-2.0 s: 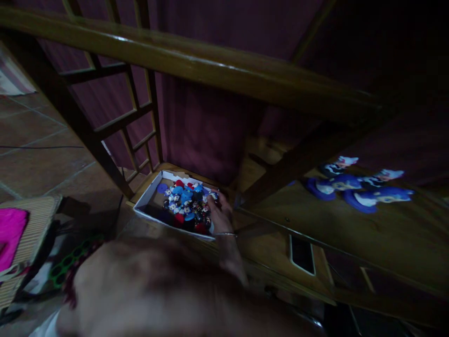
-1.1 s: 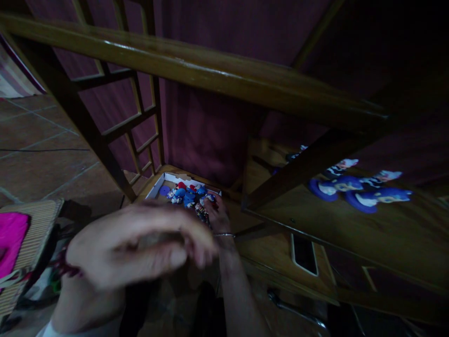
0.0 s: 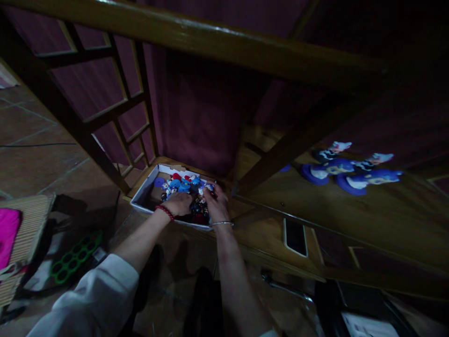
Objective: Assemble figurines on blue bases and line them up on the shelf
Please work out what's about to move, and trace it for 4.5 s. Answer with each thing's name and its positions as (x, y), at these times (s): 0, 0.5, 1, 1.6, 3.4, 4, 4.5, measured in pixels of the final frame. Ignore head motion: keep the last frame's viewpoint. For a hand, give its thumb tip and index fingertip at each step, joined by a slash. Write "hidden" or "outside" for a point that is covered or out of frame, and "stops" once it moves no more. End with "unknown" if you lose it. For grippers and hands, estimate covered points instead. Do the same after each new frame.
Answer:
left hand: (189, 211)/(192, 203) (189, 204)/(190, 204) (183, 206)/(186, 209) (164, 202)/(164, 205) (189, 195)/(188, 192) (197, 193)/(197, 192) (197, 194)/(197, 188)

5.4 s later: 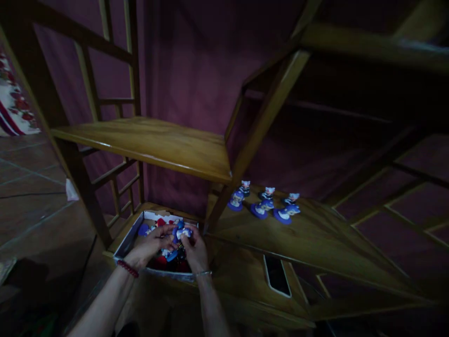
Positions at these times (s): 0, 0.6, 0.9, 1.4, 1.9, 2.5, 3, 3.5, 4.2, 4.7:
small white and purple figurine: (185, 232) (201, 278) outside hidden hidden outside outside outside outside outside
round blue base: (176, 236) (186, 283) outside hidden hidden hidden hidden outside outside outside
left hand: (178, 236)/(180, 228) (186, 296)/(189, 268) outside unknown
right hand: (183, 235)/(184, 227) (196, 290)/(196, 268) outside unknown

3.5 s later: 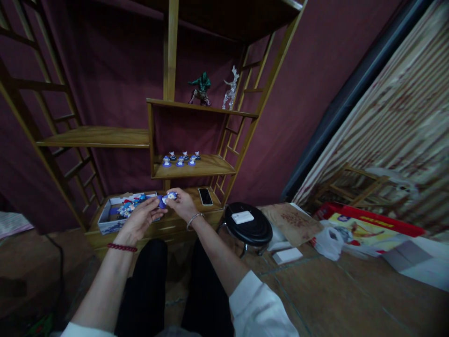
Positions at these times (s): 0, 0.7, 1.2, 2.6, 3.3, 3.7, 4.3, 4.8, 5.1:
small white and purple figurine: (170, 196) (171, 187) (175, 185) (179, 182) (181, 182) (181, 181) (182, 181) (182, 184) (183, 191)
round blue base: (161, 202) (164, 192) (167, 189) (172, 186) (175, 189) (175, 186) (176, 186) (178, 190) (180, 197)
left hand: (161, 202)/(162, 200) (162, 191)/(163, 191) (166, 189)/(168, 187) (172, 185)/(174, 184) (171, 186)/(177, 188) (172, 185)/(177, 187) (173, 186)/(176, 185) (175, 189)/(178, 188) (178, 194)/(181, 193)
right hand: (166, 199)/(167, 193) (168, 191)/(167, 185) (173, 189)/(172, 183) (177, 185)/(176, 180) (179, 186)/(178, 181) (179, 184)/(179, 179) (180, 184)/(178, 179) (181, 188)/(178, 183) (184, 195)/(178, 190)

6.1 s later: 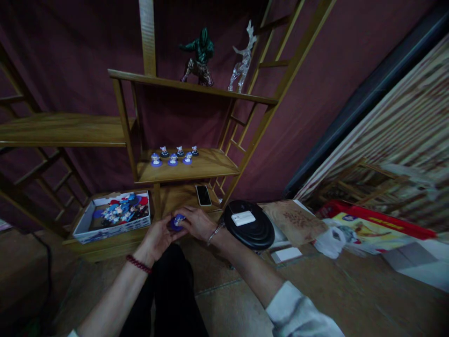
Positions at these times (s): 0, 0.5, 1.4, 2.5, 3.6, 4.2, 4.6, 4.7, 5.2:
small white and purple figurine: (179, 219) (180, 217) (175, 215) (174, 208) (181, 203) (191, 195) (194, 191) (194, 188) (204, 170)
round blue base: (175, 225) (175, 223) (171, 221) (170, 216) (177, 209) (190, 201) (193, 196) (194, 193) (203, 175)
left hand: (173, 218)/(177, 217) (174, 216)/(178, 215) (170, 213)/(174, 213) (166, 210)/(171, 209) (174, 205)/(176, 204) (185, 198)/(188, 196) (189, 193)/(190, 192) (188, 191)/(191, 190) (199, 181)/(201, 177)
right hand: (178, 222)/(173, 218) (179, 221)/(174, 214) (176, 219)/(169, 212) (174, 214)/(170, 203) (181, 210)/(178, 199) (187, 207)/(189, 198) (190, 201)/(192, 193) (191, 198)/(193, 190) (200, 177)/(203, 171)

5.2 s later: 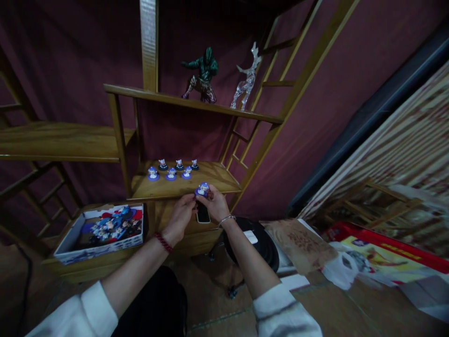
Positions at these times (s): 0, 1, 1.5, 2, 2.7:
small white and purple figurine: (203, 188) (204, 171) stops
round blue base: (201, 194) (203, 175) stops
left hand: (196, 202)/(199, 197) (202, 185)/(208, 180) stops
right hand: (198, 195)/(201, 188) (201, 177)/(203, 168) (200, 177)/(202, 165) (201, 177)/(201, 165) (200, 177)/(198, 165)

